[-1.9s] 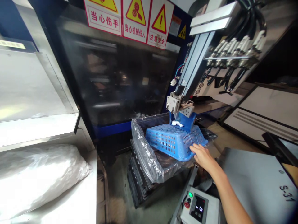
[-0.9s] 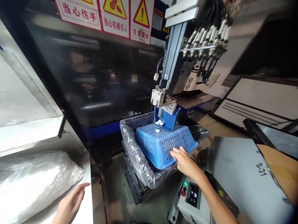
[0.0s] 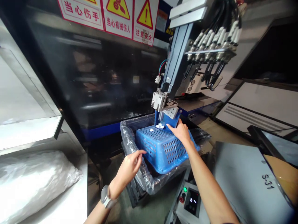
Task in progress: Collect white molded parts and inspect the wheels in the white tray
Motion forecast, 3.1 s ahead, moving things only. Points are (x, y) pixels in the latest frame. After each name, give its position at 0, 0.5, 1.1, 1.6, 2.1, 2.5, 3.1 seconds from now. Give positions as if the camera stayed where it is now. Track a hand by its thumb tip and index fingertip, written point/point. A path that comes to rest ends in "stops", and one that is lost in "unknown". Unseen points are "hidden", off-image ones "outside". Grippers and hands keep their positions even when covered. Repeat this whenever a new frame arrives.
blue plastic basket: (165, 147) (164, 146) (174, 152) (173, 152) (174, 156) stops
left hand: (147, 156)/(146, 152) (165, 145)/(158, 139) (180, 163)/(171, 155) (175, 158)/(165, 152) (182, 166)/(172, 159) (184, 168)/(174, 159) (184, 168)/(174, 159)

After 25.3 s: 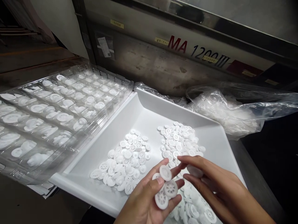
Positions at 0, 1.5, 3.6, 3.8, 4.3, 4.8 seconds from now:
handful of white plastic wheels: (164, 187) (165, 190) (167, 187) (167, 187) (188, 200) (186, 209)
left hand: (162, 172)/(166, 160) (160, 179)/(169, 164) (156, 169)/(167, 165) (156, 169)/(168, 165) (176, 182)/(182, 167) (169, 195)/(165, 157)
right hand: (191, 179)/(180, 161) (175, 200)/(175, 184) unknown

